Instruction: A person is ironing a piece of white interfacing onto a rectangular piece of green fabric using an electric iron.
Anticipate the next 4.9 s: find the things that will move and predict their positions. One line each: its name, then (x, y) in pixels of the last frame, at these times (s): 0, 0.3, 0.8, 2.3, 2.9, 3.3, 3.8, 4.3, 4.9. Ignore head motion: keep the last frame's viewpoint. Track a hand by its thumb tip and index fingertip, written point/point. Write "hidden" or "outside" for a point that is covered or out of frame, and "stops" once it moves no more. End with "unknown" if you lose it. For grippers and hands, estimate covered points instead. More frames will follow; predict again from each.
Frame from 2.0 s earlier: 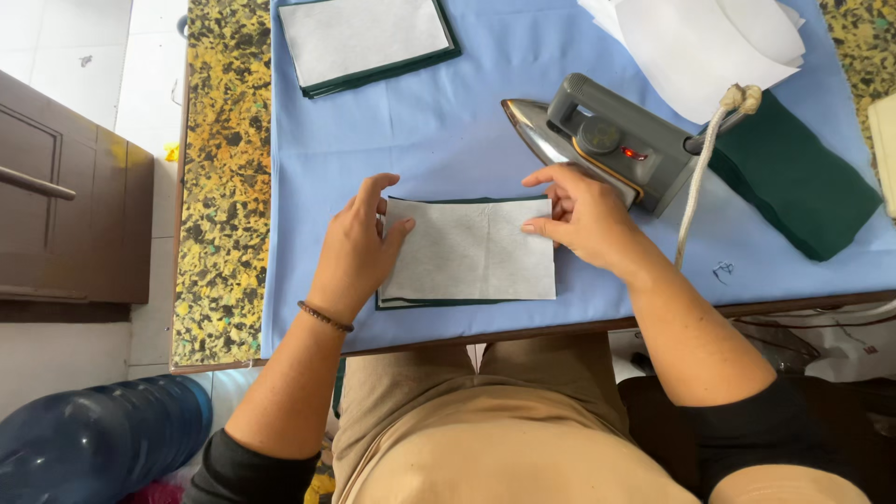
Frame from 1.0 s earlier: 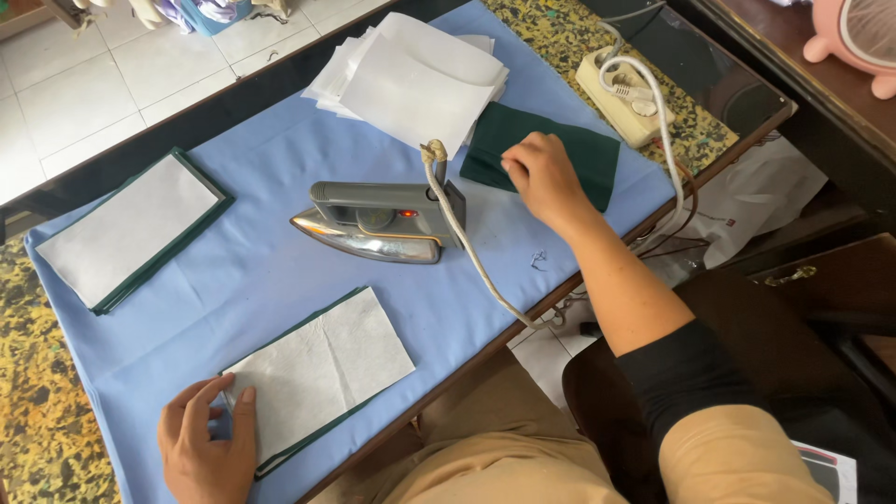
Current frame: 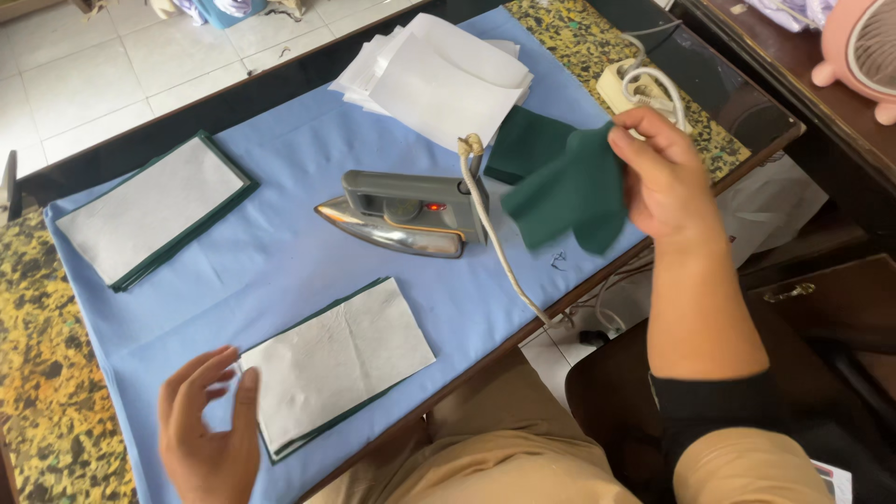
green fabric rectangle: (571, 193) (477, 378) (360, 394) (335, 358) (335, 358) (335, 358) (335, 358) hidden hidden
white interfacing sheet: (448, 84) (448, 84) (448, 84) (448, 84) (457, 81) (530, 239) (334, 380) (318, 372) (316, 374)
left hand: (252, 378)/(238, 359) (369, 361)/(420, 322) (266, 423)/(273, 421) (267, 419)/(255, 406) (266, 414)/(259, 406) (330, 419)/(288, 375) (262, 416)/(192, 389) (261, 389)/(209, 373) (264, 391)/(249, 380)
right hand: (617, 141)/(614, 141) (451, 302)/(436, 309) (419, 340)/(415, 331) (504, 167)/(474, 122) (504, 151)/(486, 138) (581, 293)/(573, 301) (400, 306)/(387, 283) (379, 316)/(375, 314) (379, 314)/(378, 313)

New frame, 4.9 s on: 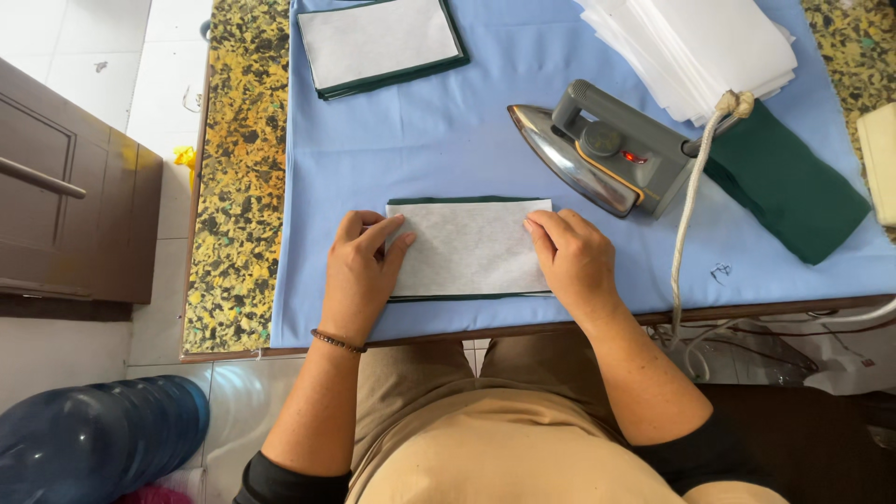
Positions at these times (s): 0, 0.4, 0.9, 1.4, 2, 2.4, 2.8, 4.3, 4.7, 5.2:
grey electric iron: (602, 151) (602, 151) (604, 149) (511, 216) (536, 209) (514, 219) (449, 228) (460, 253) (456, 254) (450, 270)
white interfacing sheet: (469, 249) (464, 250) (398, 278) stops
left hand: (409, 242)/(401, 227) (412, 242)/(399, 223) (425, 256)/(404, 228) (426, 257)/(389, 230) (417, 268)/(390, 241) (414, 269)/(368, 224) (334, 260)/(287, 238) (512, 233)/(477, 130) (456, 196)/(442, 119) (279, 179)/(308, 134)
right hand: (535, 231)/(533, 229) (535, 229)/(535, 230) (563, 115)/(617, 124) (462, 223)/(512, 202) (484, 206)/(534, 191) (459, 231)/(510, 206) (389, 246)/(436, 223) (399, 262)/(413, 232) (391, 272)/(408, 230) (393, 310)/(424, 267)

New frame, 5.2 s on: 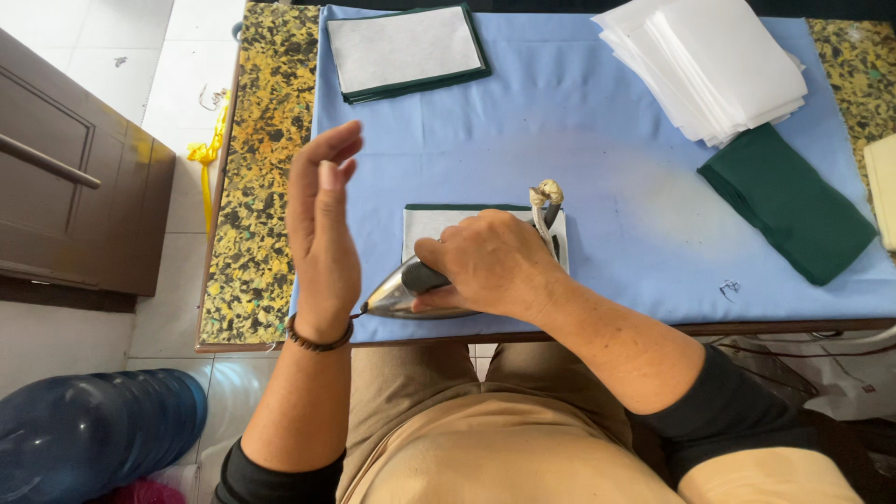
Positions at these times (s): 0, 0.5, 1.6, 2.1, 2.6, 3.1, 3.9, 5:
grey electric iron: (469, 274) (485, 231) (530, 255) (532, 252) (531, 253) (499, 246) (516, 207) (474, 272)
left hand: (323, 177)/(350, 135) (414, 263)/(411, 252) (329, 313)/(310, 285) unknown
right hand: (414, 311)/(447, 270) (434, 241)/(477, 218) (480, 273)/(539, 246) (487, 266)/(536, 242) (487, 270)/(534, 245) (446, 264)/(498, 232) (466, 224)/(511, 194) (427, 295)/(469, 260)

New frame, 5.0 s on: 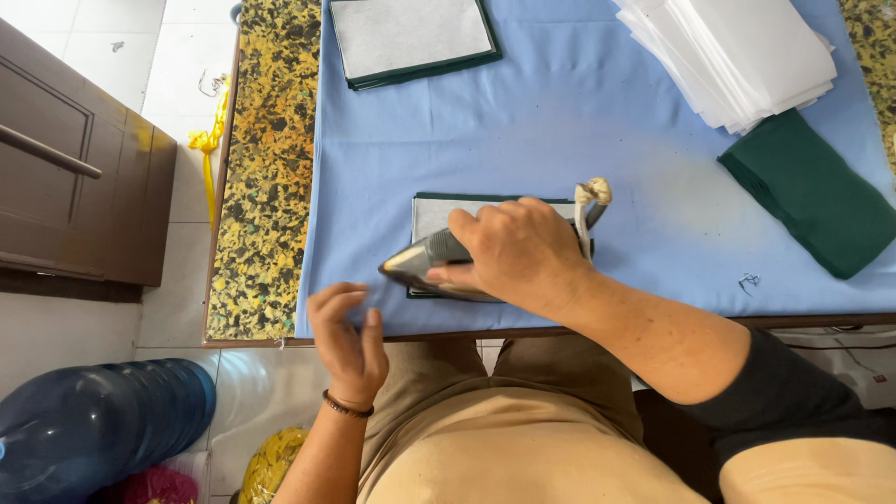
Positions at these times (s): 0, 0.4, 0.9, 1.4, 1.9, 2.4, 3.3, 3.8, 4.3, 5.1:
grey electric iron: (483, 259) (487, 218) (576, 168) (569, 141) stops
green fabric rectangle: (809, 192) (809, 192) (809, 192) (809, 192) (827, 189) (817, 177) (808, 227) (540, 322) (505, 269) (524, 188)
left hand: (374, 315)/(363, 301) (428, 309)/(431, 289) (432, 303)/(435, 291) (428, 294)/(434, 289) (411, 287)/(411, 287) (411, 290)/(410, 288) (470, 309)/(467, 296) (460, 283)/(459, 291) (426, 259)/(423, 263) (418, 219)/(431, 213)
right hand: (435, 283)/(478, 247) (442, 233)/(486, 206) (524, 182)/(578, 148) (687, 100)/(709, 90) (746, 166)/(750, 161) (778, 161)/(792, 161) (858, 224)/(853, 226) (581, 334)/(581, 293) (574, 247)/(572, 251) (611, 219)/(598, 214)

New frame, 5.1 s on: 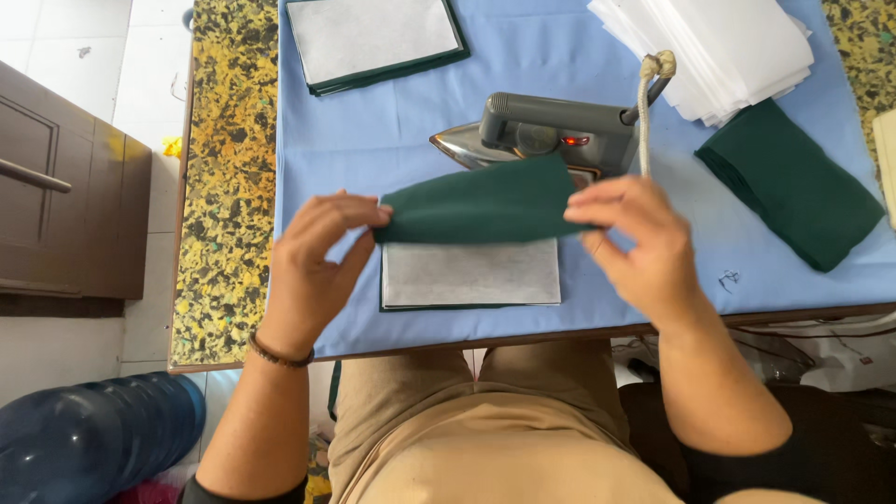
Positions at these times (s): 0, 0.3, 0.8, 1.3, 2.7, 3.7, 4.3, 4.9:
green fabric rectangle: (479, 204) (467, 247) (469, 252) (479, 254) (471, 287) (471, 287) hidden hidden
white interfacing sheet: (728, 42) (728, 42) (728, 42) (728, 42) (721, 35) (459, 260) (451, 264) (461, 271)
left hand: (378, 235)/(390, 230) (391, 277)/(395, 273) (371, 263)/(377, 247) (405, 276)/(385, 251) (389, 272)/(385, 262) (401, 269)/(389, 277) (400, 276)/(387, 285) (399, 276)/(386, 279)
right hand: (579, 227)/(565, 222) (550, 279)/(545, 279) (536, 306)/(541, 294) (562, 293)/(560, 288) (769, 64)/(768, 63) (523, 288)/(509, 285) (526, 295)/(515, 293) (559, 290)/(540, 283)

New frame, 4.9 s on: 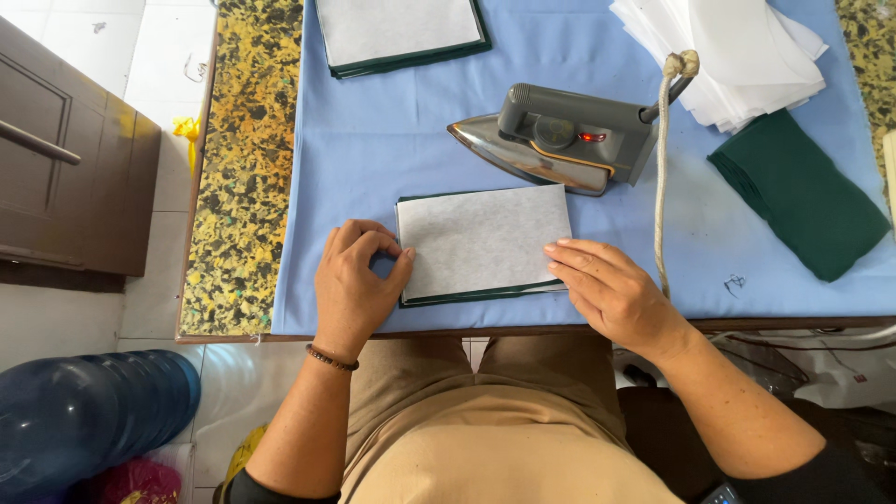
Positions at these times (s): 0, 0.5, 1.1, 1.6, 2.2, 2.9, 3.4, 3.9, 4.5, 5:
grey electric iron: (554, 140) (552, 139) (563, 144) (512, 219) (525, 219) (581, 211) (570, 223) (490, 237) (448, 263) (438, 268)
white interfacing sheet: (484, 242) (448, 278) stops
left hand: (409, 261)/(396, 263) (409, 259)/(411, 246) (411, 260)/(410, 246) (413, 261)/(409, 246) (413, 263)/(410, 246) (410, 262)/(410, 245) (407, 261)/(409, 247) (399, 264)/(393, 240) (375, 260)/(371, 242) (523, 254)/(496, 226)
right hand: (567, 282)/(550, 274) (548, 124)/(580, 101) (487, 141)/(584, 125) (460, 218)/(515, 202) (471, 213)/(523, 203) (541, 186)/(594, 193) (529, 196)/(579, 206) (432, 219)/(481, 216) (376, 281)/(421, 263) (407, 271)/(434, 264)

